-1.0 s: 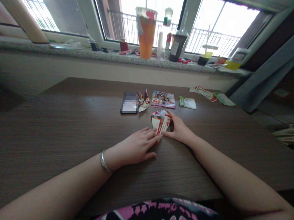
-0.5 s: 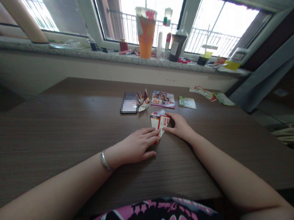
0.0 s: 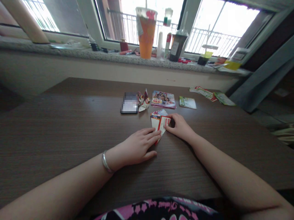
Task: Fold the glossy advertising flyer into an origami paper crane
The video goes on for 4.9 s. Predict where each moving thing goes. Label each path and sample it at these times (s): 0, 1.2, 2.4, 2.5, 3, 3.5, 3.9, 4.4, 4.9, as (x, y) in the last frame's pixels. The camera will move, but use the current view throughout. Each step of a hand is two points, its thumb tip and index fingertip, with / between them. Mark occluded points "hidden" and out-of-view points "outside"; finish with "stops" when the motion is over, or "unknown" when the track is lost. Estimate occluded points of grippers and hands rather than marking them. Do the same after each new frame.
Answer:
partly folded glossy flyer: (160, 123) (160, 123) (162, 124) (161, 124) (156, 126) (157, 128) (157, 129) (156, 130) (155, 131)
left hand: (156, 154)/(162, 137) (156, 154)/(162, 140) (155, 155)/(162, 144) (154, 155)/(162, 144) (157, 149)/(160, 138) (156, 144)/(159, 126) (155, 143)/(159, 131) (151, 135)/(147, 134) (152, 142)/(158, 139)
right hand: (165, 126)/(166, 119) (163, 132)/(167, 121) (176, 119)/(175, 118) (176, 118)/(174, 115) (161, 137)/(157, 121) (169, 122)/(164, 119) (165, 135)/(161, 124) (165, 141)/(162, 122) (167, 143)/(163, 134)

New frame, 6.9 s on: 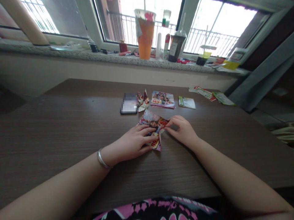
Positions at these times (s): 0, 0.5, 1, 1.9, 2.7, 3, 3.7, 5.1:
partly folded glossy flyer: (153, 127) (152, 127) (151, 126) (153, 127) (154, 127) (155, 126) (155, 128) (156, 133)
left hand: (154, 147)/(160, 139) (154, 146)/(160, 137) (156, 150)/(161, 135) (155, 145)/(155, 132) (156, 146)/(161, 137) (156, 147)/(163, 138) (155, 146)/(157, 125) (154, 147)/(157, 118)
right hand: (166, 128)/(167, 129) (167, 128)/(167, 128) (167, 127)/(168, 127) (166, 130)/(168, 124) (163, 127)/(167, 119) (163, 124)/(166, 119) (165, 128)/(166, 128) (165, 131)/(162, 125)

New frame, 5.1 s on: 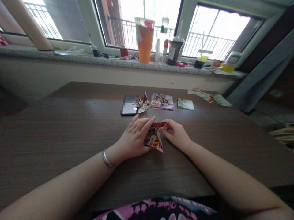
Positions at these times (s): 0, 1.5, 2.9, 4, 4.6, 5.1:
partly folded glossy flyer: (154, 133) (153, 128) (151, 129) (145, 127) (144, 125) (143, 128)
left hand: (153, 145)/(154, 119) (149, 144)/(155, 134) (151, 142)/(151, 124) (149, 134)/(146, 111) (147, 130)/(144, 120) (149, 132)/(147, 126)
right hand: (162, 131)/(159, 126) (158, 128)/(157, 126) (157, 129)/(155, 126) (156, 129)/(154, 128) stops

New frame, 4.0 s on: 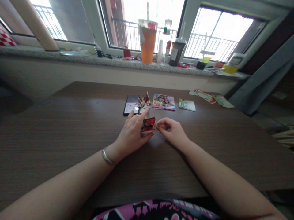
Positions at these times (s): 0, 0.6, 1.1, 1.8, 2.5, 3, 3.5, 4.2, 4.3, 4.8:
partly folded glossy flyer: (147, 126) (147, 124) (146, 126) (148, 124) (149, 125) (148, 125) (150, 122) (152, 124) (152, 124) (154, 125)
left hand: (151, 132)/(149, 110) (150, 129)/(147, 119) (152, 131)/(150, 125) (150, 132)/(150, 115) (150, 135)/(150, 115) (149, 128)/(150, 120) (151, 129)/(151, 127) (150, 130)/(153, 129) (150, 129)/(152, 128) (151, 131)/(151, 132)

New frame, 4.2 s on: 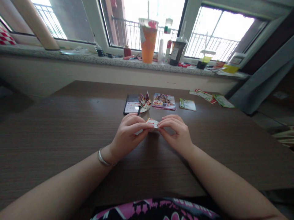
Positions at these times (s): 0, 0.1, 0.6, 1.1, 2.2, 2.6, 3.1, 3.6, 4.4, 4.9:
left hand: (150, 130)/(153, 129) (149, 129)/(152, 128) (151, 130)/(150, 131) (151, 131)/(152, 131) (150, 131)/(151, 134) (149, 131)/(150, 134) (150, 131)/(149, 134) (149, 131)/(149, 133) (150, 130)/(148, 132) (148, 128)/(148, 128)

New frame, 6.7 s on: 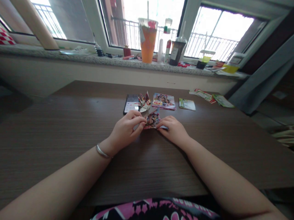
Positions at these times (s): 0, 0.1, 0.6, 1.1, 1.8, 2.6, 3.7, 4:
left hand: (144, 124)/(147, 123) (143, 122)/(145, 121) (142, 124)/(141, 118) (147, 132)/(149, 130) (150, 141)/(156, 137) (150, 146)/(159, 141) (149, 140)/(155, 133) (148, 137)/(153, 128)
right hand: (158, 129)/(157, 129) (158, 130)/(157, 131) (157, 134)/(157, 136) (159, 133)/(158, 133) (160, 127)/(159, 127) (162, 122)/(159, 119) (160, 123)/(161, 121) (160, 122)/(163, 125)

